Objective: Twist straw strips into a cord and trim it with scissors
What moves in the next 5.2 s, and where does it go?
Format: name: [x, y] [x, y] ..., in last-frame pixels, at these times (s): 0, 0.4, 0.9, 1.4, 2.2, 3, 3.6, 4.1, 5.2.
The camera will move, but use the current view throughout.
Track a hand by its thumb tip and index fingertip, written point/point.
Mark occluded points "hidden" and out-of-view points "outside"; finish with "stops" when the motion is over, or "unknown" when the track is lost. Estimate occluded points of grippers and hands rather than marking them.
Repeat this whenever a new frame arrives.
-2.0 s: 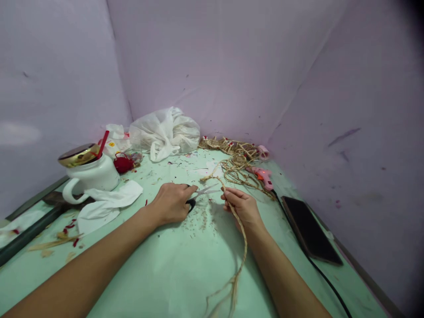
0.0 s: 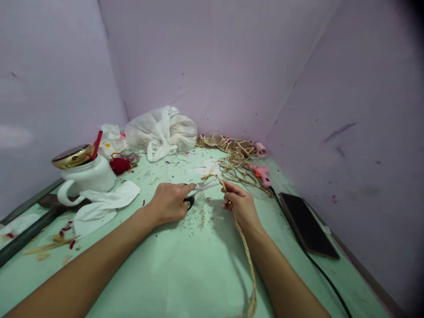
black-handled scissors: [197, 190] [196, 189] [195, 186] [194, 181] [198, 194] [198, 194] [192, 184] [192, 184] [168, 182]
twisted straw cord: [242, 236] [241, 236] [242, 236] [241, 236] [236, 238] [236, 239] [240, 241] [241, 239] [215, 240]
left hand: [184, 201]/[195, 189] [183, 199]/[195, 188] [182, 198]/[193, 189] [184, 194]/[192, 185] [188, 205]/[199, 191] [184, 202]/[197, 196] [182, 195]/[190, 186] [182, 196]/[189, 189] [200, 182]/[203, 190]
right hand: [226, 196]/[221, 181] [226, 196]/[219, 182] [225, 196]/[220, 183] [227, 198]/[219, 184] [215, 194]/[213, 192] [215, 194]/[213, 195] [222, 197]/[216, 194] [220, 200]/[215, 195] [203, 209]/[203, 211]

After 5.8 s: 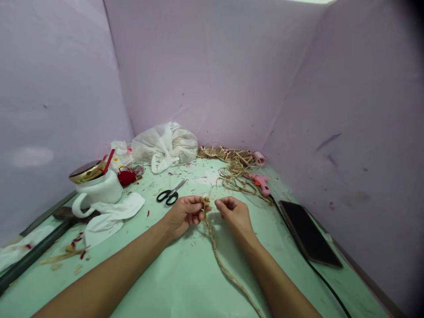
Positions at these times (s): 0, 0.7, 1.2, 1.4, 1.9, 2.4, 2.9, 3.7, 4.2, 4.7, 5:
twisted straw cord: [215, 252] [209, 255] [206, 253] [205, 252] [185, 244] [201, 223] [203, 236] [217, 243] [220, 239] [225, 240] [226, 239]
left hand: [205, 206]/[206, 206] [206, 218]/[207, 219] [200, 206]/[198, 208] [205, 213]/[202, 213] [207, 235]/[203, 242] [207, 201]/[208, 203] [202, 192]/[202, 191] [200, 187]/[200, 188] [176, 192]/[178, 192] [164, 203]/[165, 203] [165, 199]/[163, 201]
right hand: [215, 200]/[217, 205] [210, 219]/[211, 215] [214, 208]/[213, 208] [221, 195]/[213, 201] [229, 188]/[229, 191] [206, 150]/[206, 154] [205, 211]/[203, 213] [199, 220]/[199, 228] [203, 216]/[204, 214] [208, 217]/[205, 209] [212, 212]/[209, 206]

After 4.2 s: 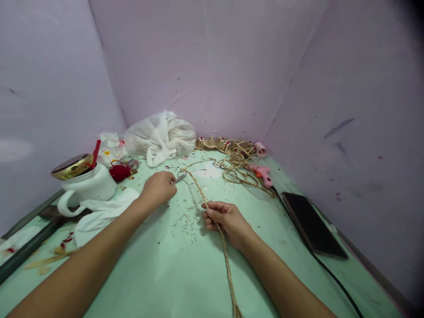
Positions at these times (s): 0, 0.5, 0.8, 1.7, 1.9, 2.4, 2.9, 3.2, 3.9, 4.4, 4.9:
black-handled scissors: [174, 182] [172, 189] [169, 183] [195, 202] [196, 199] [194, 195] stops
twisted straw cord: [222, 235] [227, 235] [229, 234] [227, 235] [228, 237] [230, 238] [226, 240] [225, 240] [223, 240] [233, 240] [240, 240]
left hand: [174, 187]/[177, 186] [162, 198]/[162, 198] [163, 194]/[160, 196] [190, 210]/[195, 194] [191, 209]/[195, 194] [188, 206]/[193, 190] stops
right hand: [204, 211]/[205, 208] [209, 212]/[206, 203] [213, 206]/[210, 201] [218, 201]/[213, 197] [219, 207]/[212, 198] [215, 204]/[219, 196] [215, 214]/[213, 192] [216, 218]/[211, 186] [227, 193]/[212, 188] [216, 201]/[214, 197] [218, 204]/[213, 197]

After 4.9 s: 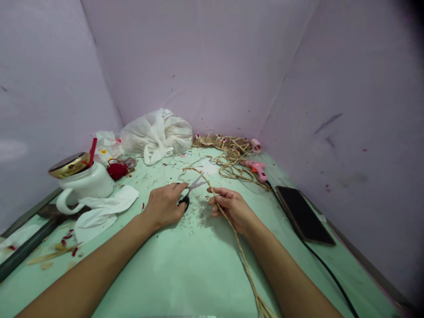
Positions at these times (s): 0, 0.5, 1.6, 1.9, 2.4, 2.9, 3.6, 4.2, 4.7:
black-handled scissors: [189, 190] [197, 196] [196, 198] [196, 199] [196, 199] [192, 187] [195, 197] [195, 200] [190, 186]
twisted straw cord: [235, 231] [232, 231] [227, 230] [226, 231] [222, 232] stops
left hand: [182, 200]/[187, 186] [188, 208]/[195, 191] [187, 212]/[197, 191] [186, 212]/[197, 192] [183, 212]/[197, 195] [183, 203]/[192, 194] [183, 209]/[196, 187] [181, 210]/[195, 196] [186, 201]/[192, 194]
right hand: [213, 198]/[209, 192] [211, 198]/[207, 193] [211, 201]/[206, 197] [210, 202]/[204, 197] [208, 201]/[208, 200] [210, 202]/[206, 198] [209, 205]/[204, 199] [207, 205]/[201, 202] [209, 203]/[203, 197]

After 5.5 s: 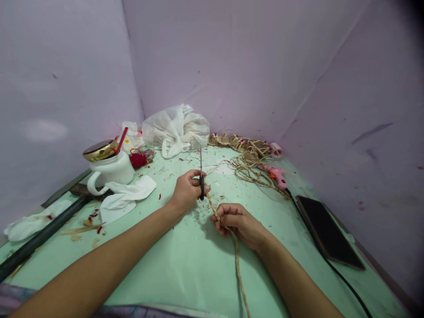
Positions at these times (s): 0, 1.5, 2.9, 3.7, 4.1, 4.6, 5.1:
black-handled scissors: [201, 176] [212, 198] [209, 198] [210, 203] [209, 202] [202, 179] [200, 176]
twisted straw cord: [235, 237] [248, 236] [248, 239] [247, 239] [247, 239] [248, 237] [248, 244]
left hand: [213, 187]/[205, 176] [200, 207]/[214, 193] [196, 207]/[211, 193] [197, 210]/[213, 200] [195, 207]/[212, 201] [208, 191]/[204, 184] [211, 186]/[203, 175]
right hand: [220, 223]/[216, 220] [228, 206]/[225, 201] [229, 204]/[227, 200] [227, 208]/[225, 204] [228, 207]/[227, 204] [228, 203]/[228, 202] [219, 217]/[215, 213]

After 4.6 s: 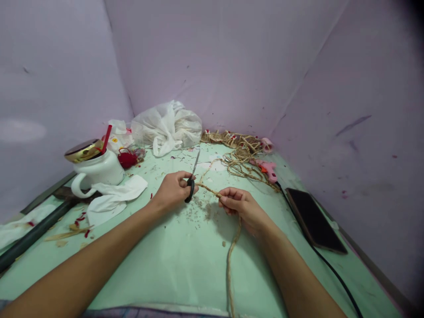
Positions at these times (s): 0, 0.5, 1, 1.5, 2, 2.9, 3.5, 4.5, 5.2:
black-handled scissors: [193, 177] [191, 174] [196, 172] [199, 174] [201, 189] [203, 196] [202, 190] [195, 178] [203, 192]
twisted straw cord: [238, 231] [237, 238] [236, 248] [239, 247] [242, 233] [246, 239] stops
left hand: [199, 189]/[196, 182] [202, 183]/[194, 172] [204, 185]/[198, 172] [207, 186]/[201, 175] [191, 201]/[202, 188] [189, 204]/[201, 194] [188, 199]/[202, 193] [189, 192]/[196, 183] [192, 202]/[203, 185]
right hand: [219, 199]/[219, 198] [209, 214]/[206, 209] [205, 211]/[207, 212] [205, 205]/[207, 206] [218, 199]/[218, 196] [222, 205]/[215, 199] [221, 202]/[218, 198] [222, 197]/[220, 194] [225, 194]/[220, 189]

